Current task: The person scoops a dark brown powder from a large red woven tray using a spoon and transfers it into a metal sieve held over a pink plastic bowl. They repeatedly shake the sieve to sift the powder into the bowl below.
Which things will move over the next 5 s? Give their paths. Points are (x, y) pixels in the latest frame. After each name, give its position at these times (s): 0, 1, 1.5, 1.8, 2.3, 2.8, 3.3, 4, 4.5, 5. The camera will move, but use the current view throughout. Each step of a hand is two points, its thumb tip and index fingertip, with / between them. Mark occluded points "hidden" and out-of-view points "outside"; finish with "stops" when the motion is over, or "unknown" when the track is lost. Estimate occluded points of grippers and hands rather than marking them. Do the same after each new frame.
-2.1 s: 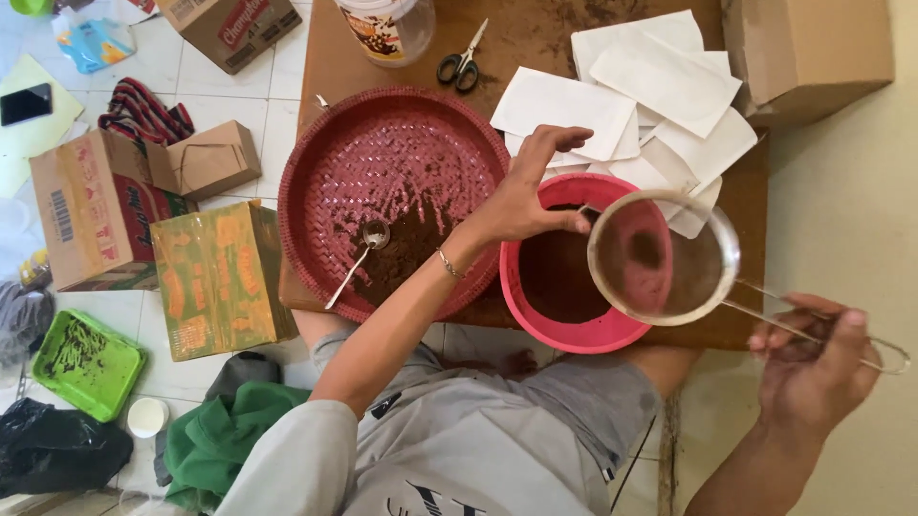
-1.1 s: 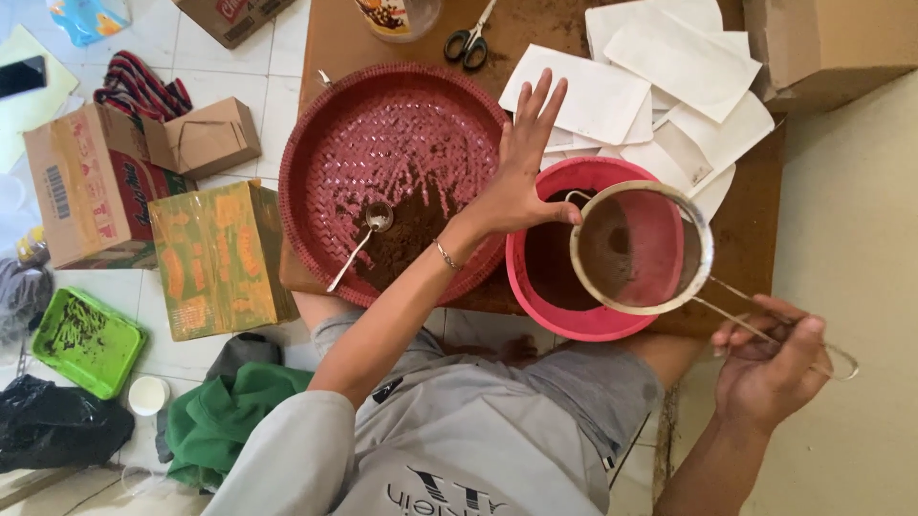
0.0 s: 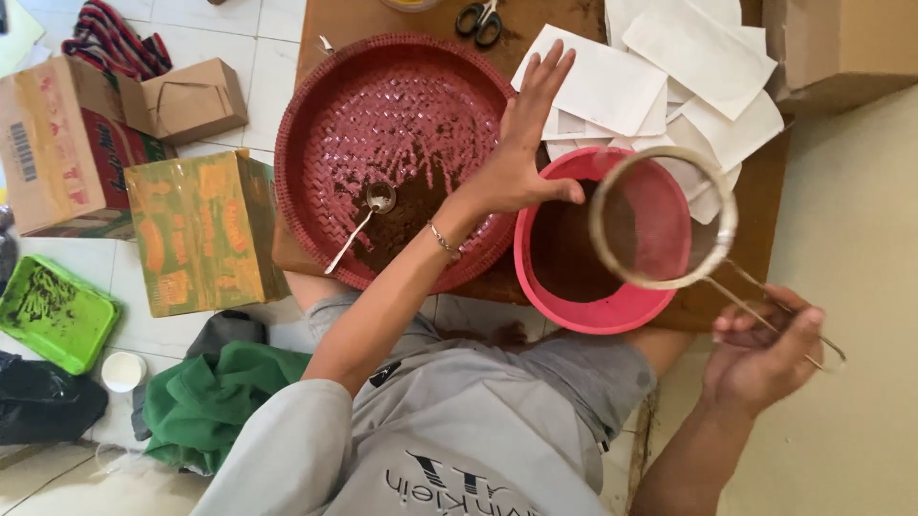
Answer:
metal sieve with wire handle: (663, 218) (419, 195) (429, 219) (419, 229) (421, 230) (421, 224) (430, 211) (386, 209) (420, 197) (415, 202)
metal spoon: (360, 226) (360, 226) (358, 219) (351, 223) (343, 231) (328, 234) (324, 242) (352, 241) (305, 230) (313, 236)
left hand: (588, 209)/(574, 62) (289, 269)/(308, 299) (308, 263)/(306, 286) (304, 262)/(305, 283) (304, 266)/(299, 285) (307, 277)/(294, 294) (301, 273)/(282, 296) (331, 290)/(312, 312) (304, 269)/(292, 293) (308, 280)/(289, 307)
right hand: (818, 316)/(774, 294) (533, 239)/(517, 215) (539, 261)/(520, 239) (528, 262)/(509, 242) (527, 262)/(507, 243) (528, 261)/(507, 242) (526, 264)/(506, 246) (472, 253)/(455, 237) (506, 251)/(489, 233) (504, 251)/(486, 236)

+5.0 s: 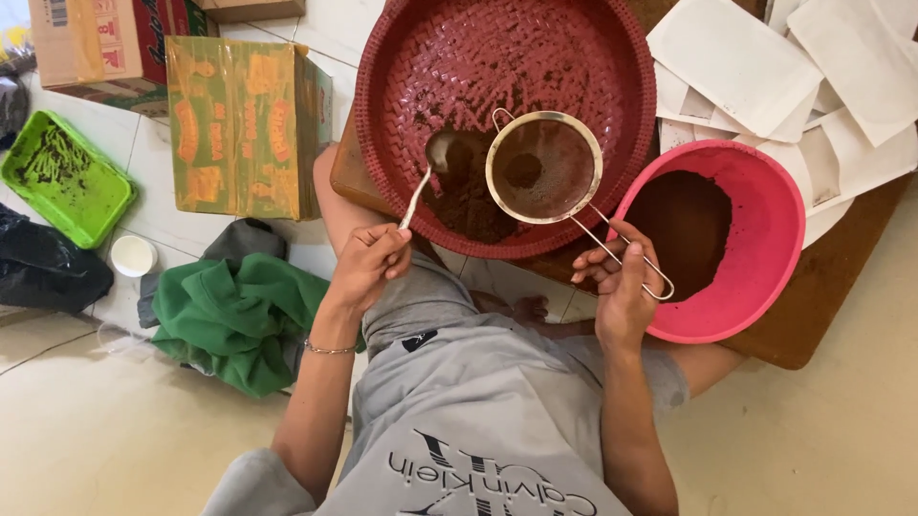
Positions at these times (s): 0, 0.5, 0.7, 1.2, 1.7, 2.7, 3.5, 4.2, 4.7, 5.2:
metal sieve with wire handle: (544, 168) (523, 169) (533, 167) (647, 181) (754, 184) (877, 208) (883, 213) (908, 213) (905, 231) (884, 242)
metal spoon: (423, 182) (467, 193) (434, 164) (458, 184) stops
left hand: (410, 231)/(388, 257) (445, 257)/(418, 277) (428, 231)/(412, 262) (396, 227)/(405, 255) (555, 231)/(561, 183) (796, 181)/(853, 47) (804, 170)/(861, 64) (834, 172)/(881, 77) (839, 188)/(900, 74) (841, 190)/(916, 69)
right hand: (639, 245)/(616, 223) (620, 245)/(596, 220) (632, 245)/(607, 221) (824, 263)/(760, 234) outside/(910, 242) outside outside outside outside outside

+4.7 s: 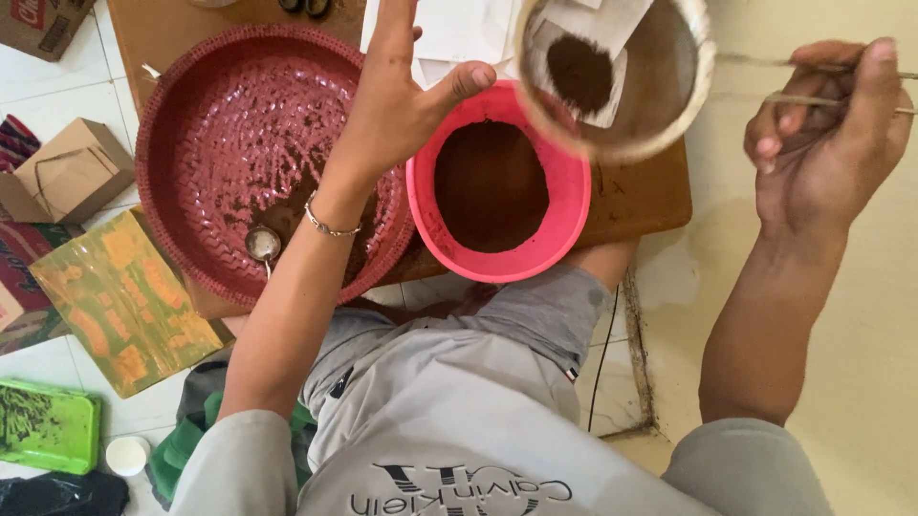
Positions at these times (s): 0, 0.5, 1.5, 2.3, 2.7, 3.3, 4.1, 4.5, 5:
metal sieve with wire handle: (614, 64) (600, 87) (623, 103) (635, 96) (626, 95) (621, 93) (641, 88) (622, 108) (599, 98)
left hand: (500, 81)/outside (506, 81)/outside (522, 95)/outside (524, 100)/outside (522, 99)/outside (510, 100)/outside (507, 121)/outside (510, 132)/outside (507, 129)/outside
right hand: (893, 55)/(805, 63) (890, 66)/(798, 72) outside/(831, 90) outside/(845, 78) outside/(835, 80) (911, 79)/(824, 77) outside/(836, 85) outside/(836, 110) (868, 127)/(784, 114)

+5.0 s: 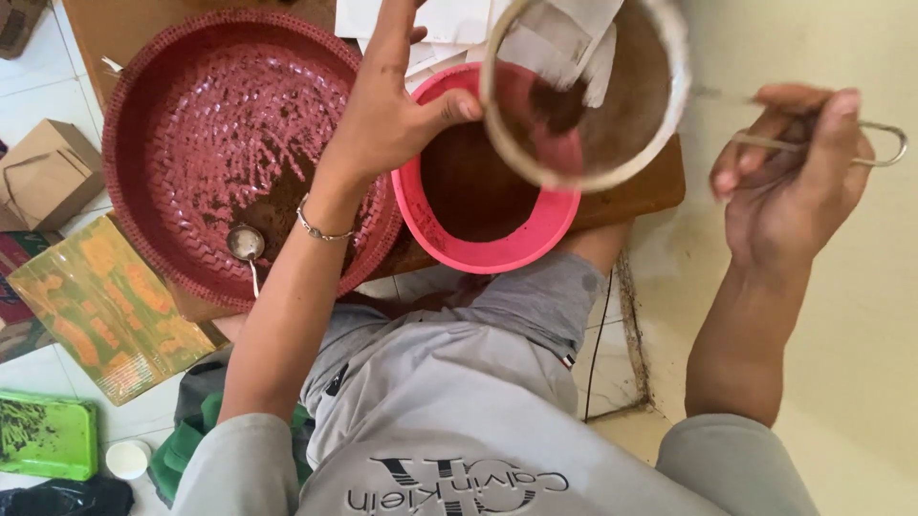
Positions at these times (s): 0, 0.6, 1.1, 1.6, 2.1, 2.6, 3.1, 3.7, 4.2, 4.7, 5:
metal sieve with wire handle: (585, 83) (573, 98) (561, 82) (549, 68) (544, 74) (529, 92) (486, 133) (322, 199) (331, 208) (340, 201) (342, 201)
metal spoon: (254, 269) (254, 269) (254, 269) (254, 269) (254, 269) (254, 269) (254, 269) (254, 269) (214, 279) (266, 285) (249, 291)
left hand: (492, 119)/outside (478, 102)/outside (467, 95)/outside (444, 80)/outside (444, 96)/outside (440, 109)/outside (359, 174)/(330, 119) (283, 326)/(319, 343) (261, 313)/(279, 341) (304, 320)/(319, 351) (283, 325)/(298, 358)
right hand: (857, 106)/(773, 94) (854, 101)/(767, 93) (834, 82)/(750, 77) (818, 65)/(735, 59) (799, 72)/(723, 69) (778, 93)/(704, 92) (651, 178)/(609, 166) (447, 239)/(422, 218) (452, 235)/(426, 217) (458, 231)/(434, 214) (450, 236)/(430, 218)

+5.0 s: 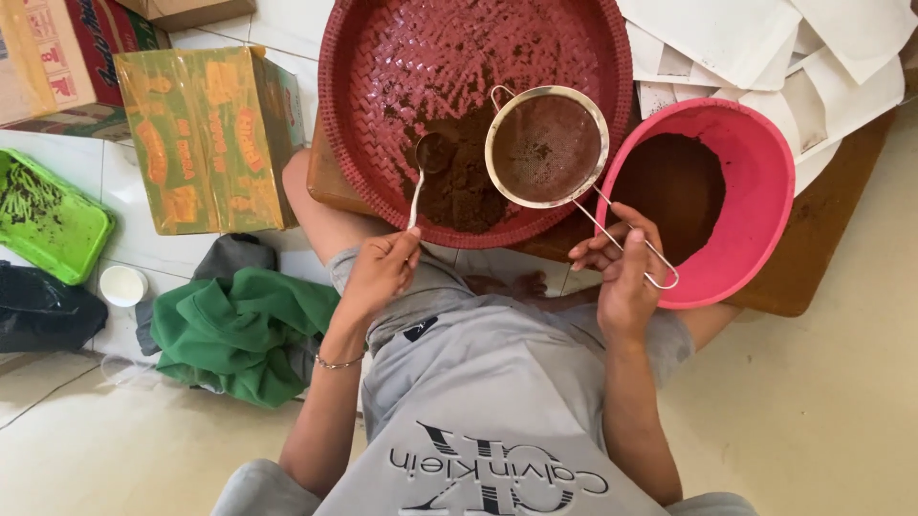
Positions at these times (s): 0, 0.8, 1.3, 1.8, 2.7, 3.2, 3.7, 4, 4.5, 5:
metal sieve with wire handle: (546, 146) (520, 147) (528, 150) (528, 154) (517, 149) (517, 155) (525, 154) (518, 157) stops
metal spoon: (420, 181) (399, 164) (388, 169) (415, 195) (379, 154) (389, 201) (404, 203) (397, 206) (398, 194) (421, 206)
left hand: (412, 228)/(411, 266) (403, 220)/(400, 258) (397, 219)/(387, 251) (408, 240)/(402, 274) (391, 219)/(390, 259) (394, 247)/(383, 280) (410, 257)/(401, 293) (399, 255)/(385, 281) (409, 246)/(400, 287) (425, 255)/(412, 289)
right hand: (642, 232)/(619, 205) (611, 228)/(592, 201) stops

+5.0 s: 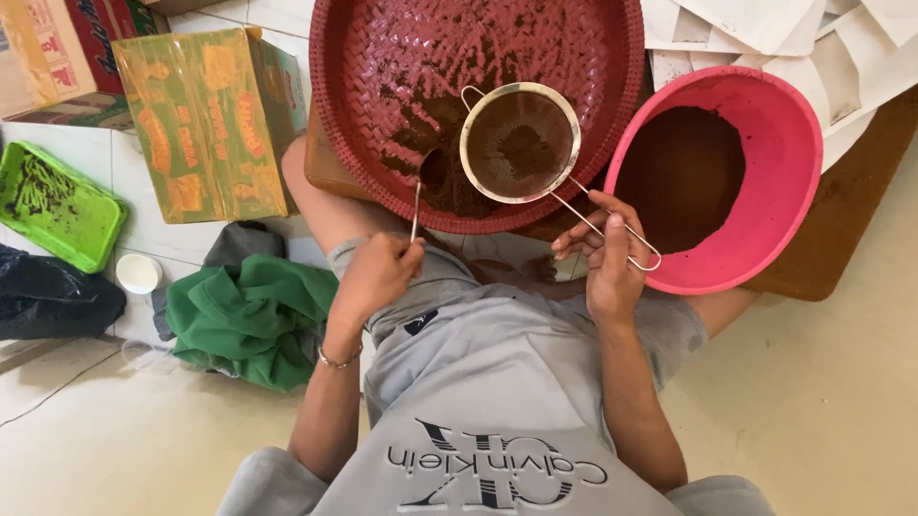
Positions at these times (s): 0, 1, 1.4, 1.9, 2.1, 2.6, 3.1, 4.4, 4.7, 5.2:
metal sieve with wire handle: (521, 143) (521, 139) (517, 139) (558, 117) (548, 123) (550, 124) (549, 128) (640, 87) (708, 108) (759, 152)
metal spoon: (419, 195) (408, 168) (410, 155) (405, 162) (420, 172) (421, 169) (422, 170) hidden hidden (468, 193)
left hand: (424, 246)/(412, 280) (406, 226)/(406, 265) (412, 223)/(408, 265) (405, 216)/(404, 253) (417, 225)/(410, 254) (401, 207)/(417, 232) (388, 208)/(398, 223) (492, 114)/(496, 108) (524, 122)/(526, 103) (670, 131)/(671, 51)
right hand: (619, 217)/(595, 193) (618, 216)/(595, 192) (616, 216)/(592, 191) (653, 213)/(634, 182) (651, 213)/(629, 184) (652, 213)/(630, 184) (652, 216)/(628, 187) (845, 175)/(777, 137) outside/(870, 154) outside

